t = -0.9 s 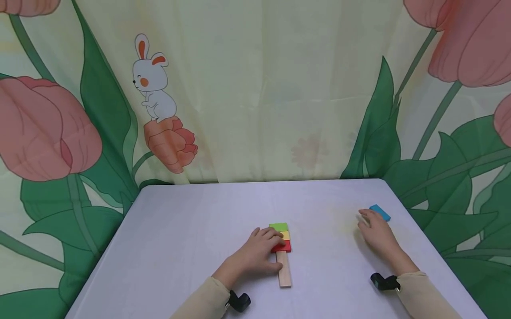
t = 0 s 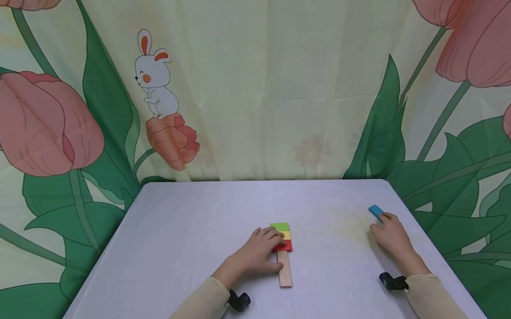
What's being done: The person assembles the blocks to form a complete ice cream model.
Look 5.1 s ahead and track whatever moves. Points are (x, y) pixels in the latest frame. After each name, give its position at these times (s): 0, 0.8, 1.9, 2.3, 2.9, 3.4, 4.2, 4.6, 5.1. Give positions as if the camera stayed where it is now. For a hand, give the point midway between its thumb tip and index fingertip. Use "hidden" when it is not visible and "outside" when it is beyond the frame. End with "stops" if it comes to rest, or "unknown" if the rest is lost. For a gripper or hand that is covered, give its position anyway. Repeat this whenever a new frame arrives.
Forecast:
blue rectangular block: (378, 214) (356, 209) (324, 208) (312, 208) (300, 210) (289, 211) (279, 212) stops
left hand: (287, 256) (287, 256) (287, 256) (287, 256) (288, 257) (288, 257) (288, 257) (289, 254) (273, 211)
right hand: (384, 221) (362, 218) (331, 214) (321, 215) (309, 219) (300, 220) (291, 220) (300, 213) (299, 210)

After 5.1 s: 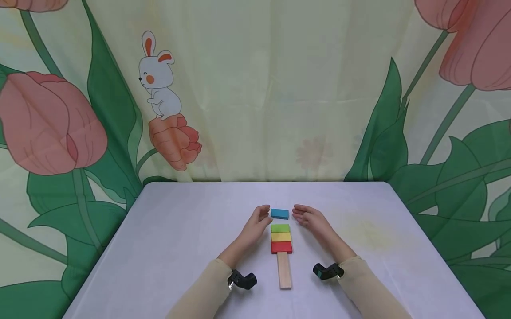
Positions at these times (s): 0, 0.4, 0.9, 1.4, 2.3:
left hand: (273, 213) (272, 210) (274, 213) (274, 218) (276, 224)
right hand: (300, 211) (298, 216) (298, 218) (298, 221) (298, 225)

